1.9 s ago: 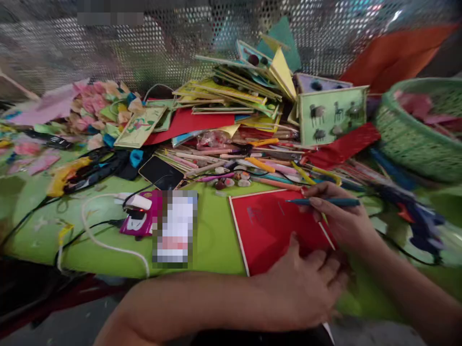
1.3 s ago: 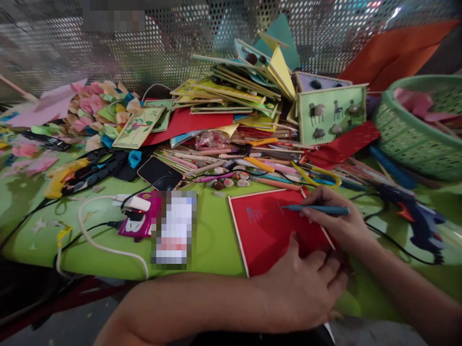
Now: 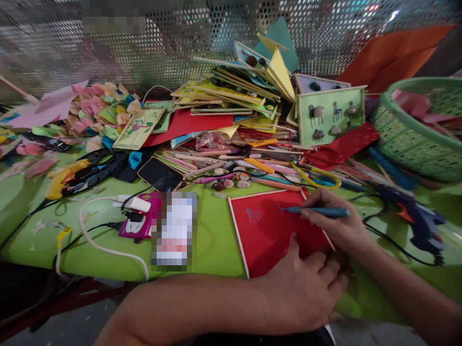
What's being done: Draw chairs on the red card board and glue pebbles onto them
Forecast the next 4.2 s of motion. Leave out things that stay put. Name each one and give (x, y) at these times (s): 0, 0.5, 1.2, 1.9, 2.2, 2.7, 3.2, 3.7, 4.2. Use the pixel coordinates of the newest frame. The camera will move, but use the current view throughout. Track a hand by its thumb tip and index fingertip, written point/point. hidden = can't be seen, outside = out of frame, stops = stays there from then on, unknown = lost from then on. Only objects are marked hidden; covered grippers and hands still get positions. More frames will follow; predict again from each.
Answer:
right hand: (299, 208)/(306, 210) (304, 209)/(311, 210) (305, 208)/(310, 210) (302, 208)/(309, 209) (305, 208)/(310, 208) stops

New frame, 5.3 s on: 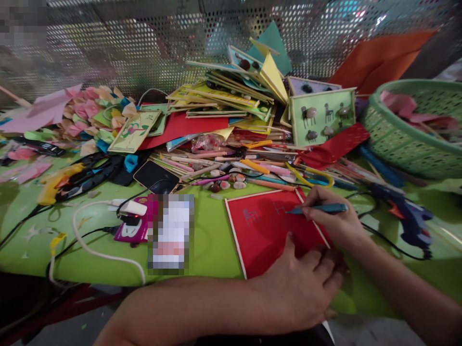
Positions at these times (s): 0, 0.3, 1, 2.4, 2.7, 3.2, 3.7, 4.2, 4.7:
blue marker pen: (318, 210) (318, 210) (313, 200) (307, 203) (308, 204) (310, 206) (312, 203) (305, 200) (308, 202)
right hand: (304, 209)/(310, 212) (303, 208)/(309, 211) (295, 200)/(297, 198) (290, 200)/(300, 204) (292, 201)/(302, 205) (295, 205)/(305, 209) (295, 200)/(304, 204) (289, 197)/(299, 199) (291, 200)/(303, 204)

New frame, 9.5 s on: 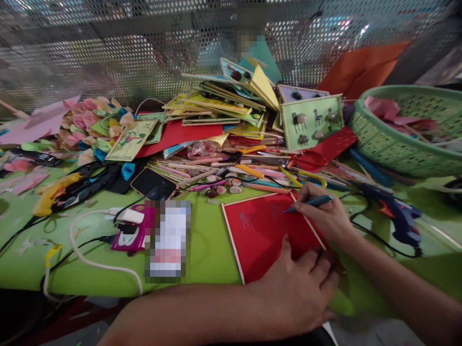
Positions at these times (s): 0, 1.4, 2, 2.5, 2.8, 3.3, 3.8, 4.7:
left hand: (341, 308)/(339, 267) (341, 306)/(338, 267) (341, 308)/(338, 267) (339, 307)/(337, 268) (341, 307)/(338, 267) (348, 315)/(340, 269) (243, 208)/(246, 206) (230, 230)/(238, 218)
right hand: (294, 203)/(303, 206) (292, 204)/(297, 203) (294, 205)/(299, 205) (293, 204)/(298, 205) (296, 205)/(301, 206) (296, 206)/(302, 207) (290, 198)/(288, 196) (286, 204)/(291, 203)

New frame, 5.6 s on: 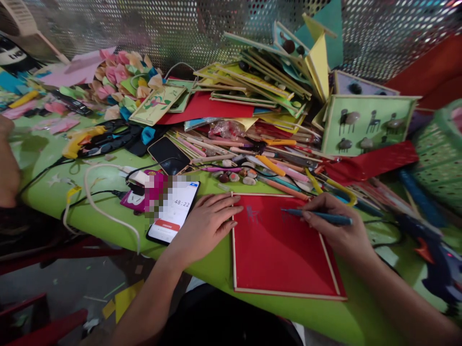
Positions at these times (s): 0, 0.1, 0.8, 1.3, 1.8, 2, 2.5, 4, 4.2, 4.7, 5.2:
blue marker pen: (318, 215) (322, 214) (320, 212) (317, 213) (319, 212) (321, 212) (326, 215) (322, 219) (321, 220) (333, 215) (330, 214)
right hand: (300, 211)/(308, 213) (304, 208)/(311, 209) (301, 208)/(309, 209) (300, 210)/(306, 211) (305, 208)/(310, 210) (305, 207)/(311, 208) (309, 209)/(316, 212) (304, 214)/(310, 217) (303, 215)/(308, 219) (315, 208)/(321, 212) (312, 210)/(319, 213)

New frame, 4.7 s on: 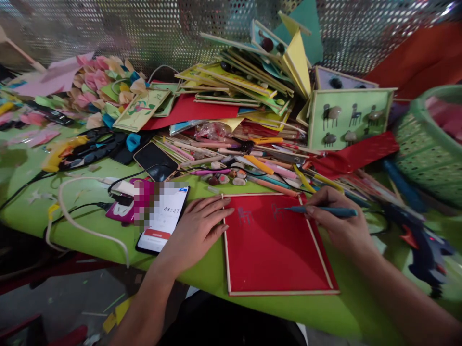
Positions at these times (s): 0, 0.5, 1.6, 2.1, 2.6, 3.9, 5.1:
blue marker pen: (321, 210) (319, 210) (321, 209) (310, 213) stops
right hand: (304, 205)/(310, 209) (302, 207)/(309, 210) (304, 203)/(310, 206) (294, 208)/(300, 211) (293, 209)/(300, 212) (294, 208)/(300, 210) (293, 207)/(298, 209)

